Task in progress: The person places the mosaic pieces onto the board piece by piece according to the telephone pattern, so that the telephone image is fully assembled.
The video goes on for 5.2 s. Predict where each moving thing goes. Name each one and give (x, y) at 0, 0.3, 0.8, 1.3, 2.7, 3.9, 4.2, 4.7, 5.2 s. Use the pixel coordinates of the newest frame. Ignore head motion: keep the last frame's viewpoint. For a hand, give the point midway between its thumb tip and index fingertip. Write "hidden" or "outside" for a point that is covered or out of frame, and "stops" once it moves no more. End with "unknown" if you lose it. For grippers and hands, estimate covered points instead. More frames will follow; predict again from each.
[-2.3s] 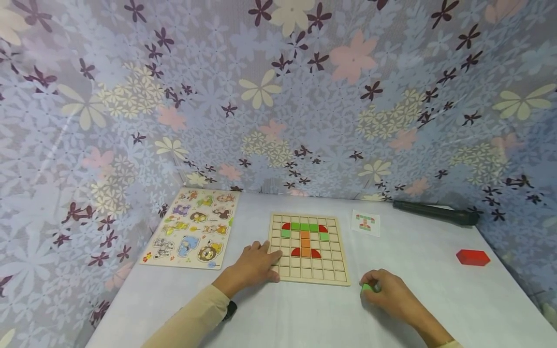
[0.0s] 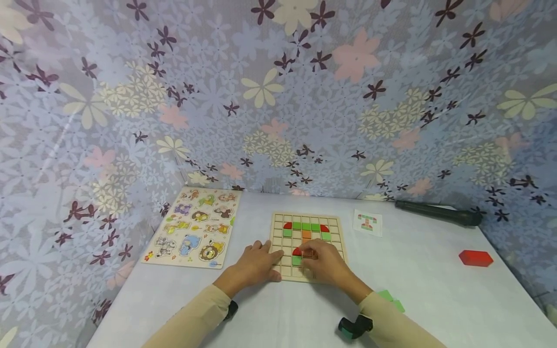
green square mosaic tile: (398, 305) (398, 305) (398, 305) (394, 307) (383, 254) (310, 260) stops
right hand: (307, 256) (340, 256) (399, 276) (395, 306) (386, 251) (317, 261) (316, 262) (338, 256) (405, 274)

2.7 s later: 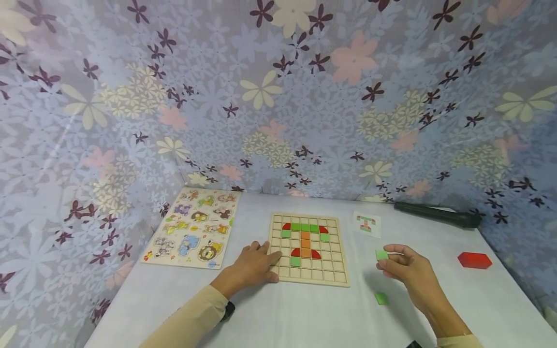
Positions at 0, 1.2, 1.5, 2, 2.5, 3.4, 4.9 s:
green square mosaic tile: (381, 255) (308, 261) stops
green square mosaic tile: (381, 299) (381, 299) (381, 299) (381, 299) (381, 299) (380, 301) (349, 242)
right hand: (384, 252) (315, 262) (314, 263) (336, 257) (403, 276) (379, 298) (356, 240)

